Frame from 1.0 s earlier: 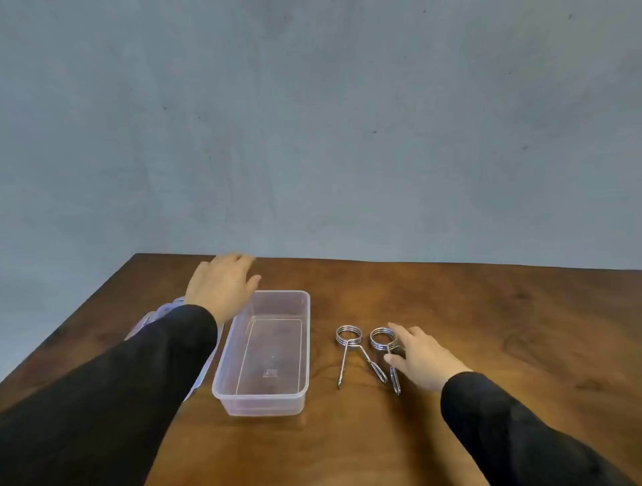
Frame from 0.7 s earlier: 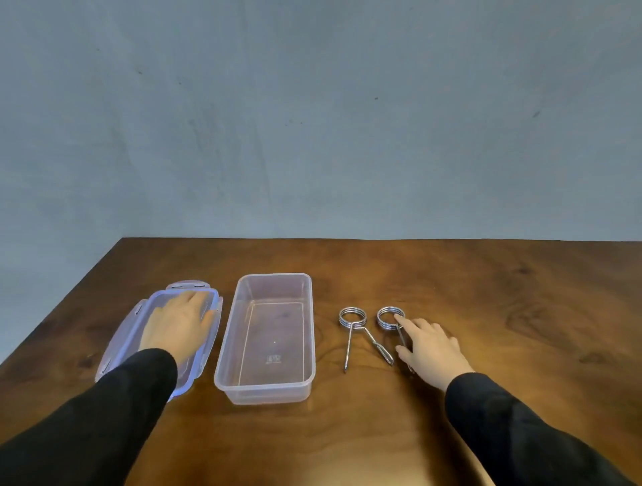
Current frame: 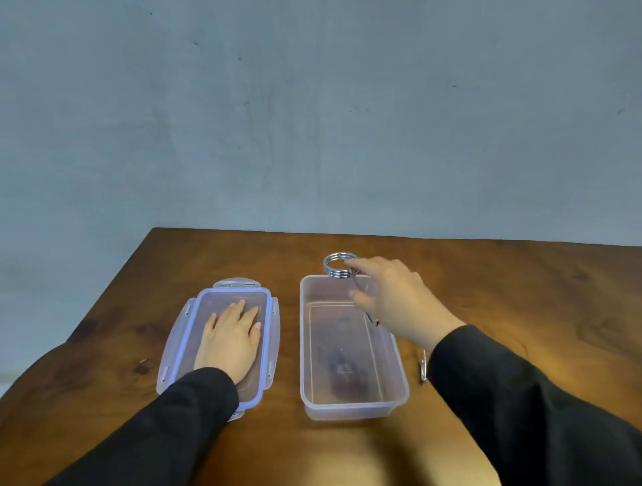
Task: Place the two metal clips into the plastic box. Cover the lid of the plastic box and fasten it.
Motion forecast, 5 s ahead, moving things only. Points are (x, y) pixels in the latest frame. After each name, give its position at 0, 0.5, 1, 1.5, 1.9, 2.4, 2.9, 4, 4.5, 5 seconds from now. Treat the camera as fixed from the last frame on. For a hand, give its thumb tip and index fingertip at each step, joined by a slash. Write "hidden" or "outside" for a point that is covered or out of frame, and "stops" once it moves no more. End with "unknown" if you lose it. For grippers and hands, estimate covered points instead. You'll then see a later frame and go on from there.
metal spring clip: (351, 280) (324, 323) (324, 322) (332, 325) stops
metal spring clip: (424, 365) (424, 365) (424, 365) (424, 365) (430, 335) (338, 281) (325, 315) (332, 317) stops
clear plastic lid with blue rim: (223, 346) (223, 346) (223, 346) (223, 346) (223, 346) (223, 346) (223, 346) (220, 343) (225, 319) (352, 271)
left hand: (255, 320)/(254, 303) (254, 320)/(253, 302) (256, 320)/(252, 302) (254, 321)/(251, 303) (254, 324)/(250, 305) (255, 320)/(253, 302) (255, 319)/(252, 302) (295, 338)/(275, 332) (266, 305)/(257, 308) (292, 254)/(303, 264)
right hand: (353, 287)/(345, 258) (323, 332)/(318, 308) (318, 334)/(320, 301) (406, 348)/(430, 313) (429, 345)/(427, 317) (344, 289)/(328, 260) (326, 319)/(319, 294) (377, 314)/(383, 290) (381, 320)/(374, 301) (401, 273)/(383, 301)

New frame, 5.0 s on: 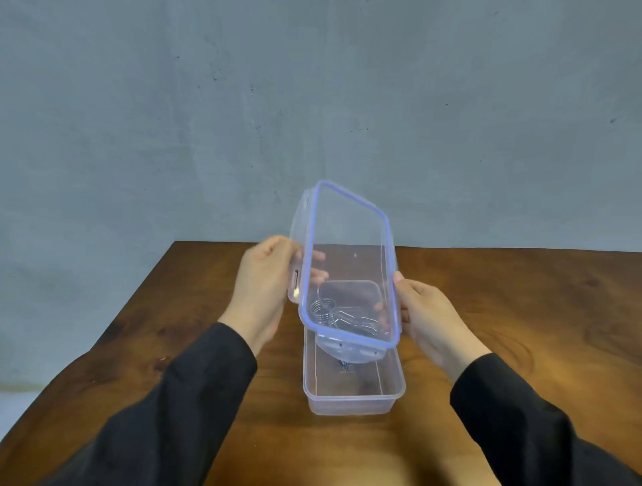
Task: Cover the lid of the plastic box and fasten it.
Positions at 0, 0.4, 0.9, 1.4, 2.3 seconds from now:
clear plastic lid with blue rim: (346, 269) (351, 334) stops
left hand: (293, 255)/(304, 264) (302, 314)/(286, 338) (300, 322)/(294, 351) (320, 330)/(304, 301) (362, 398)/(355, 339)
right hand: (395, 273)/(380, 300) (394, 317)/(407, 343) (394, 323)/(400, 352) (390, 326)/(379, 310) (357, 292)/(361, 270)

